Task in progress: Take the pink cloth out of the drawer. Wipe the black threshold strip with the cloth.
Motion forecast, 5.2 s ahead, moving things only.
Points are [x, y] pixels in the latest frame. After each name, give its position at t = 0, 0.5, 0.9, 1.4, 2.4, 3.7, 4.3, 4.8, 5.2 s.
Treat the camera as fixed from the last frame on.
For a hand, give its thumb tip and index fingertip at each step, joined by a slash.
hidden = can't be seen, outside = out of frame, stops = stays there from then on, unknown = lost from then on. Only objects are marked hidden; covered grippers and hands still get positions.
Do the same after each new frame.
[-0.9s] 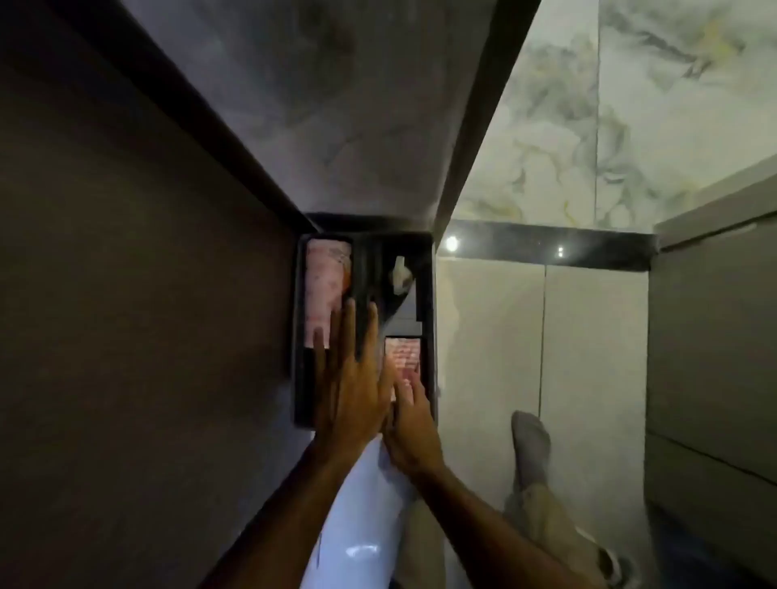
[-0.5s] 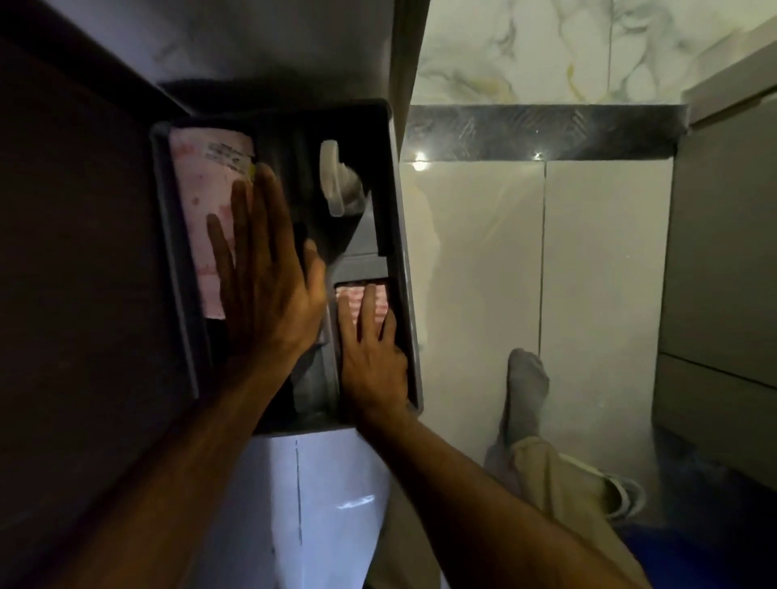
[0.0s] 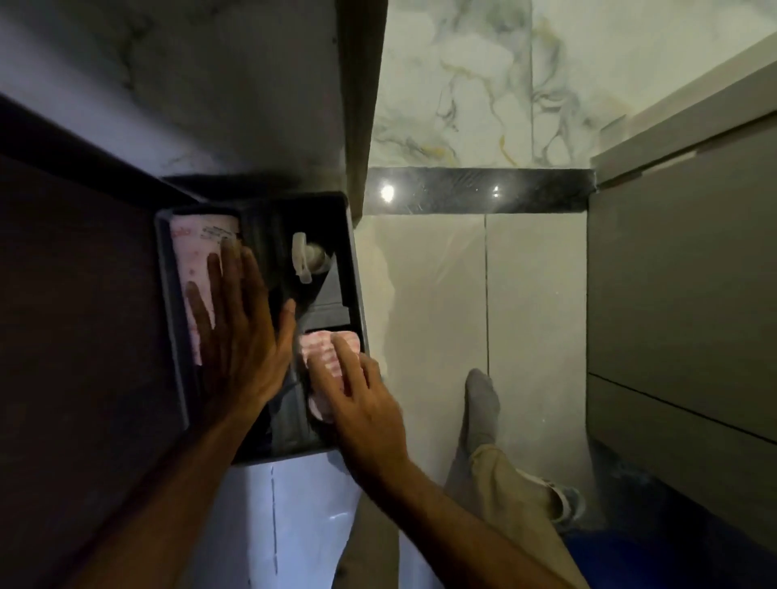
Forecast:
pink and white checked cloth: [330, 364] [546, 166] [472, 211] [459, 182] [407, 182] [511, 212] [530, 186] [557, 183] [565, 182]
left hand: [285, 297]/[237, 252] [474, 298]/[446, 255] [439, 253]/[415, 233] [411, 268]/[395, 246] [408, 263]/[389, 245] [444, 237]/[436, 211] [476, 251]/[476, 224] [486, 251]/[481, 224] [484, 252]/[481, 225]
right hand: [303, 414]/[318, 357] [530, 185]/[524, 168] [459, 218]/[461, 202] [429, 195]/[456, 171] [387, 188]/[390, 160] [497, 211]/[510, 189] [518, 182]/[531, 161] [543, 175]/[562, 155] [552, 174]/[580, 162]

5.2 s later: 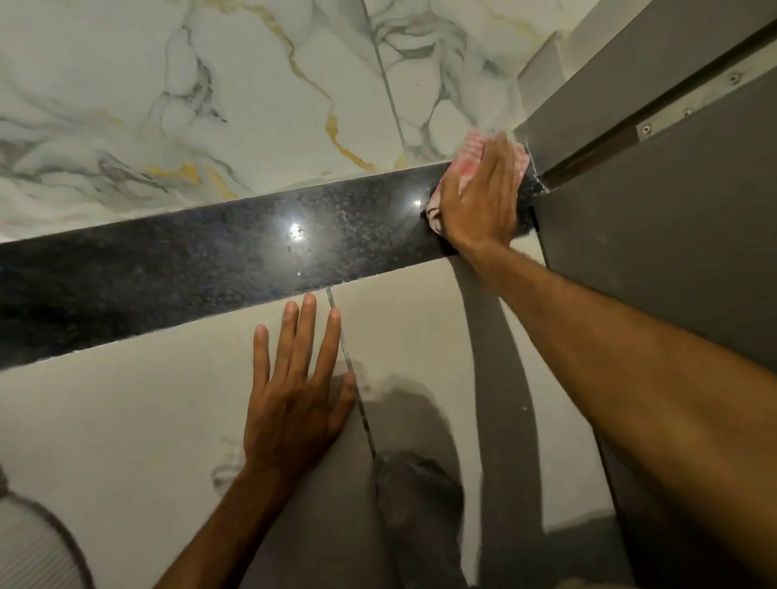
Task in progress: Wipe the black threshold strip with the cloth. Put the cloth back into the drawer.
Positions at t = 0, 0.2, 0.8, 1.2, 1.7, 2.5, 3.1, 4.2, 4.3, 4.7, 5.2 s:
pink and white checked cloth: [478, 180] [449, 252] [452, 306] [239, 327] [164, 264] [188, 277] [148, 245] [193, 271] [205, 316] hidden hidden
left hand: [348, 368]/[326, 311] [345, 369]/[323, 310] [323, 378]/[292, 322] [183, 427]/[124, 383] [181, 429]/[118, 387] [152, 441]/[80, 403] [143, 444]/[68, 406] [137, 435]/[70, 405] [134, 443]/[73, 414] unknown
right hand: [449, 169]/[497, 135] [421, 260]/[453, 206] [418, 317]/[451, 260] [225, 362]/[210, 291] [140, 301]/[129, 224] [156, 301]/[137, 233] [103, 264]/[111, 194] [203, 328]/[162, 250] [210, 364]/[176, 288] unknown

